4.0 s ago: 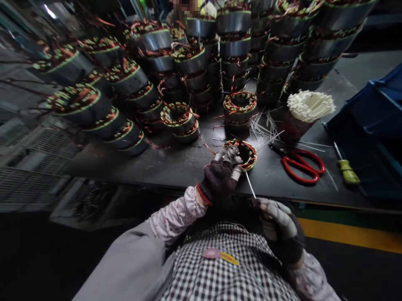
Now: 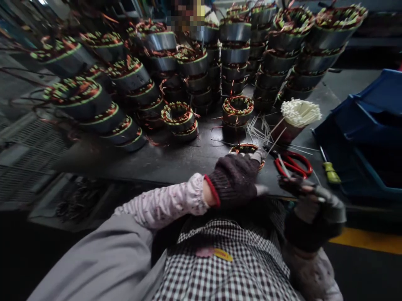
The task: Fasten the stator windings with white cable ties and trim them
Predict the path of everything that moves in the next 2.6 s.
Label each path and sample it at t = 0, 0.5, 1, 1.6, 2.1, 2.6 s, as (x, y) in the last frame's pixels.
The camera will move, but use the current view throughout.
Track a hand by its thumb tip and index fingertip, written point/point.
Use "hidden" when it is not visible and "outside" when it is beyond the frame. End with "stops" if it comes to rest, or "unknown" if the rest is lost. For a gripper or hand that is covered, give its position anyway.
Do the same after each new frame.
white cable tie: hidden (251, 188) (251, 165) (253, 169) (252, 175) (274, 165)
left hand: (262, 183)/(258, 159) (241, 164)/(256, 160) (246, 167)/(249, 156) (251, 172)/(253, 170) (247, 168)/(251, 162) (252, 176)/(251, 172)

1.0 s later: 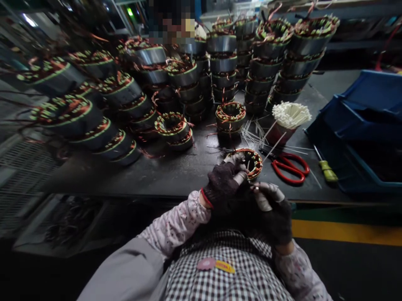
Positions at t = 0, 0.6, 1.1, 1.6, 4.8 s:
copper-wound stator: (246, 166) (242, 163) (244, 165) (245, 167) (233, 103)
red-handled scissors: (287, 166) (287, 166) (287, 166) (287, 166) (275, 160)
white cable tie: (249, 170) (252, 173) (251, 179) (272, 168) hidden
left hand: (244, 172)/(247, 160) (250, 177)/(251, 175) (245, 173)/(249, 166) (251, 180)/(250, 176) (236, 111)/(236, 94)
right hand: (255, 190)/(252, 187) (249, 177)/(247, 174) (254, 189)/(253, 189) (283, 147)/(279, 143) (274, 166)/(272, 157)

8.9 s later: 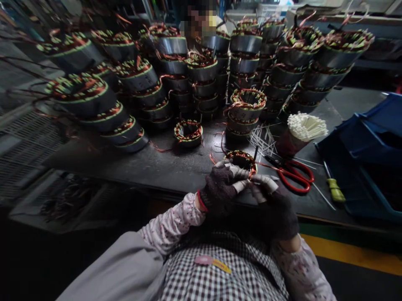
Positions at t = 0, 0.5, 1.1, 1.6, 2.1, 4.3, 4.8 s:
copper-wound stator: (240, 166) (240, 169) (247, 171) (245, 168) (244, 167) (247, 165) (250, 166)
white cable tie: (250, 176) (249, 185) (278, 180) (279, 153) (279, 151) (255, 147) hidden
white cable tie: hidden hidden hidden hidden (259, 182) (277, 170) (283, 176)
left hand: (247, 180)/(250, 180) (246, 183)/(247, 175) (242, 181)/(246, 180) (248, 180)/(253, 176) (247, 171)/(249, 168) (257, 179)/(256, 174) (243, 170)/(248, 172)
right hand: (250, 181)/(246, 177) (253, 189)/(251, 189) (306, 144)/(313, 146) unknown

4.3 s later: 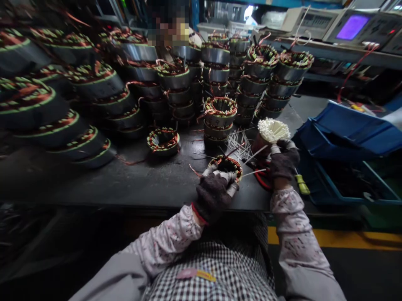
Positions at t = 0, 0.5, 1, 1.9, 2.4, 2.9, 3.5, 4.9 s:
white cable tie: (254, 172) (257, 179) (258, 157) (257, 157) (256, 155) (256, 156) (256, 156) (251, 139)
white cable tie: hidden hidden (236, 199) (230, 197) (241, 205) (239, 209) hidden hidden
left hand: (235, 184)/(234, 179) (221, 176)/(226, 178) (226, 174)/(232, 161) (222, 176)/(224, 167) (222, 177)/(223, 169) (221, 177)/(223, 167) (223, 176)/(223, 168) (231, 188)/(232, 186)

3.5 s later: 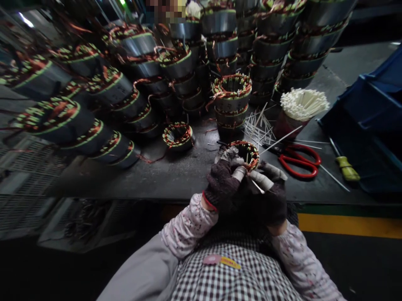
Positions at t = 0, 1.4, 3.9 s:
red-handled scissors: (296, 159) (296, 159) (292, 169)
white cable tie: (280, 140) (273, 120) hidden
left hand: (242, 165)/(242, 157) (252, 178)/(253, 176) (248, 185)/(247, 162)

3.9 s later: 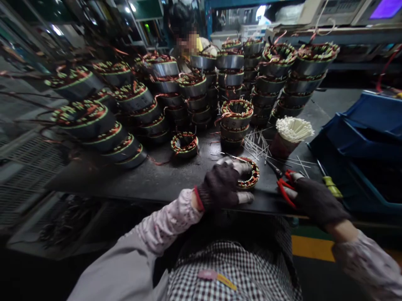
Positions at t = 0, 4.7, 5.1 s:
copper-wound stator: (244, 174) (240, 98) (240, 98)
copper-wound stator: (185, 145) (225, 172) (226, 172)
white cable tie: hidden (235, 192) (232, 176)
left hand: (245, 194)/(246, 173) (229, 181)/(227, 174) (231, 181)/(229, 172)
right hand: (279, 186)/(282, 182) (242, 220)/(239, 212) (242, 196)/(236, 194)

